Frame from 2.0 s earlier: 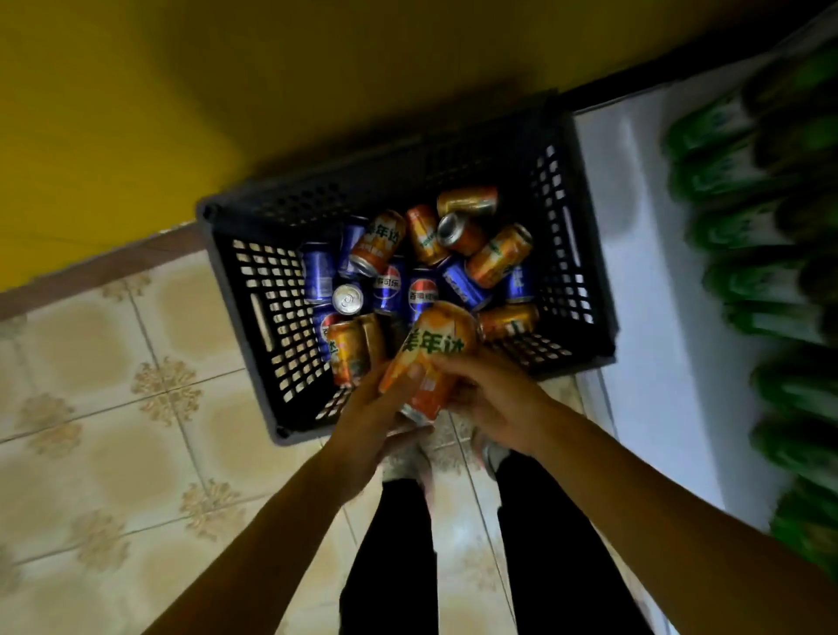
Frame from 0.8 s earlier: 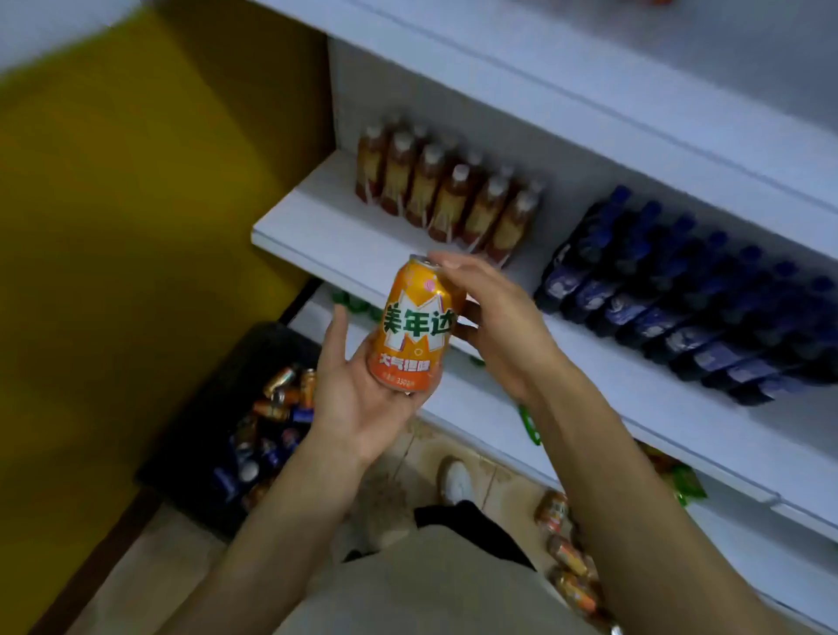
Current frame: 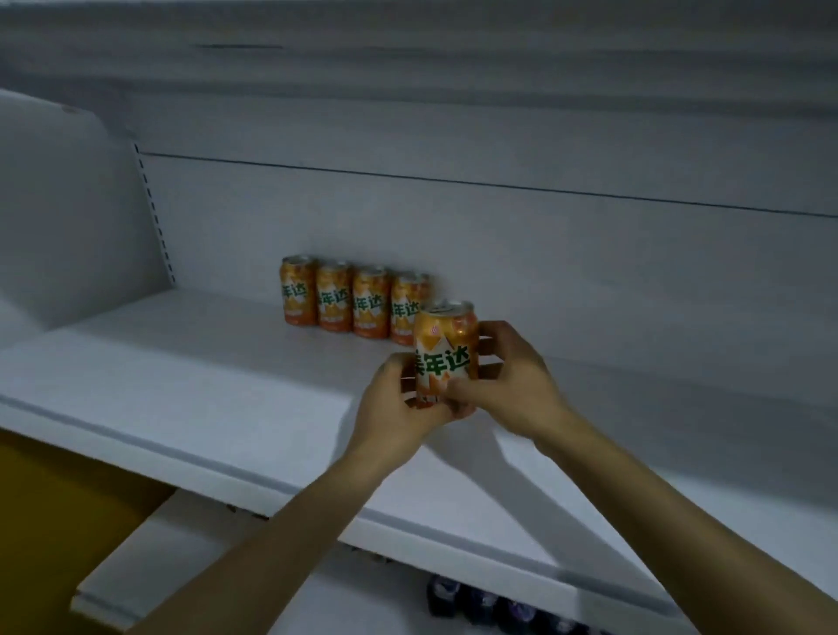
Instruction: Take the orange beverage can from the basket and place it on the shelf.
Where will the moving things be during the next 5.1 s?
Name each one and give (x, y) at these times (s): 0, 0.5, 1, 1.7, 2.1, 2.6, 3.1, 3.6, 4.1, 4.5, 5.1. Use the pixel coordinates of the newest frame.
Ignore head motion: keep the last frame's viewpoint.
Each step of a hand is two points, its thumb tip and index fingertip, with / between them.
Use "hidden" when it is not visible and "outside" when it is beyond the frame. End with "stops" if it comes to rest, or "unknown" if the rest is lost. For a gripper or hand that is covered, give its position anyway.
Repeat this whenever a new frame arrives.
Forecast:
orange Mirinda can: (445, 354) (448, 333) (449, 319) (450, 313) stops
left hand: (469, 407)/(438, 362) (463, 366)/(442, 325) (444, 347)/(426, 324) (375, 346)/(360, 316) (63, 454)/(26, 411) outside outside outside outside outside outside
right hand: (439, 382)/(463, 327) (429, 349)/(460, 314) (434, 330)/(459, 304) (400, 329)/(416, 313) (101, 448)/(105, 381) outside outside outside outside outside outside

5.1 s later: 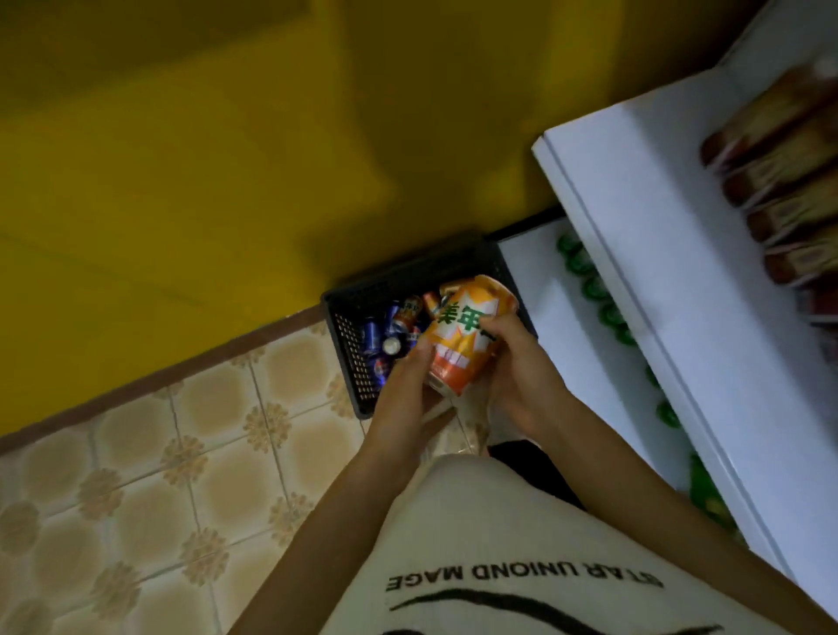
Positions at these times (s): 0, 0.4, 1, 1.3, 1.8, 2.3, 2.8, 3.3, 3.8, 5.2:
orange Mirinda can: (467, 333) (455, 401) hidden hidden hidden hidden hidden hidden hidden hidden
left hand: (425, 340)/(448, 344) (408, 353)/(475, 373) outside unknown
right hand: (471, 321)/(463, 308) (583, 403)/(511, 343) unknown

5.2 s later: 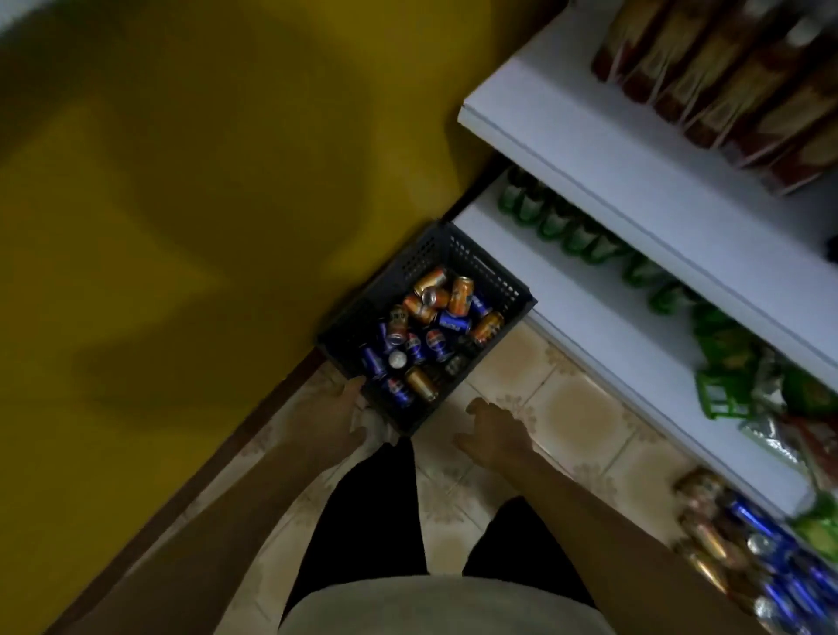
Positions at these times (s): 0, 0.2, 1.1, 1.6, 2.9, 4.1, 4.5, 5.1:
orange Mirinda can: (422, 384) (422, 384) (422, 384) (417, 376) outside hidden hidden hidden
left hand: (376, 425)/(358, 369) (352, 406)/(350, 376) (413, 386)/(424, 378) (414, 385)/(421, 366) outside unknown
right hand: (456, 433)/(467, 409) (395, 409)/(411, 400) (420, 391)/(426, 383) (418, 374)/(420, 365) outside unknown

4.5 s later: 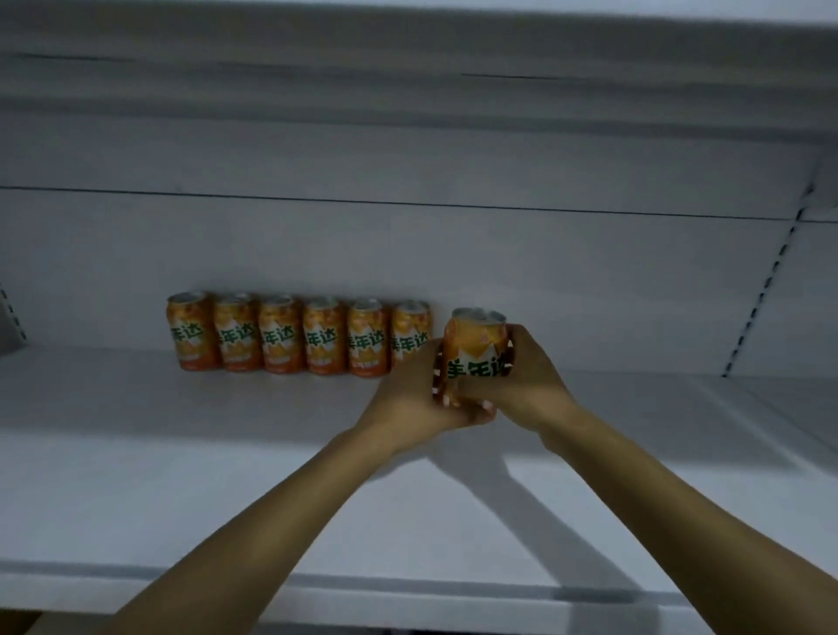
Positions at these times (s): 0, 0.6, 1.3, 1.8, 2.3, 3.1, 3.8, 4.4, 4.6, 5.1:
orange Mirinda can: (474, 360) (457, 356) (453, 340) stops
left hand: (492, 414)/(478, 363) (422, 393)/(433, 319) (427, 374)/(439, 317) (421, 390)/(421, 326) (291, 625)/(264, 500) unknown
right hand: (450, 390)/(461, 345) (434, 368)/(466, 333) (434, 364)/(466, 333) (448, 371)/(480, 333) outside/(321, 493) unknown

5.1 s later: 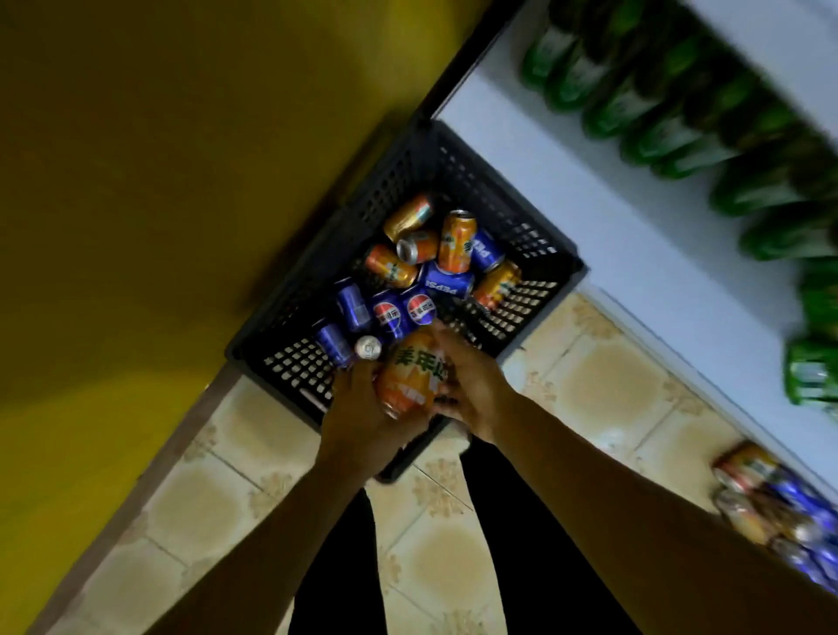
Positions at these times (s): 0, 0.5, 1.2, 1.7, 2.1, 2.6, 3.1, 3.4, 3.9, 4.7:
orange Mirinda can: (412, 372) outside hidden hidden hidden hidden hidden hidden hidden hidden
left hand: (436, 413)/(394, 370) outside unknown
right hand: (426, 325)/(424, 345) outside/(794, 608) unknown

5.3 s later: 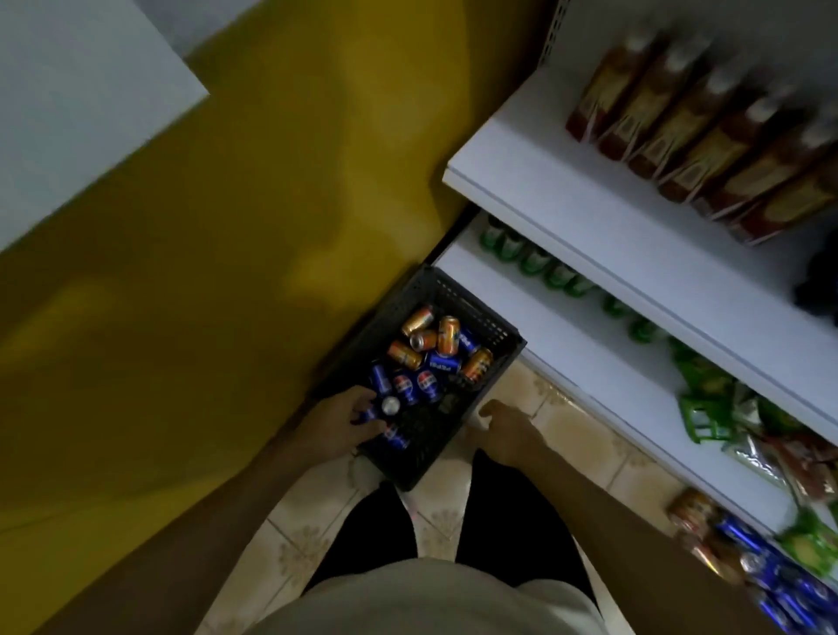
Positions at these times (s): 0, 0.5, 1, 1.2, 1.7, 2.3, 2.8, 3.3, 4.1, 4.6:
orange Mirinda can: (448, 335) (448, 335) (446, 340) (449, 338) (493, 347) (588, 456) outside hidden outside outside
left hand: (383, 427)/(373, 400) (438, 384)/(433, 381) (455, 360)/(446, 353) (458, 375)/(438, 358) (518, 376)/(485, 354) (546, 438)/(582, 440) outside unknown
right hand: (466, 432)/(476, 414) (468, 357)/(475, 358) (438, 338)/(458, 322) (442, 340)/(458, 323) (514, 311)/(503, 334) (658, 375)/(583, 398) unknown

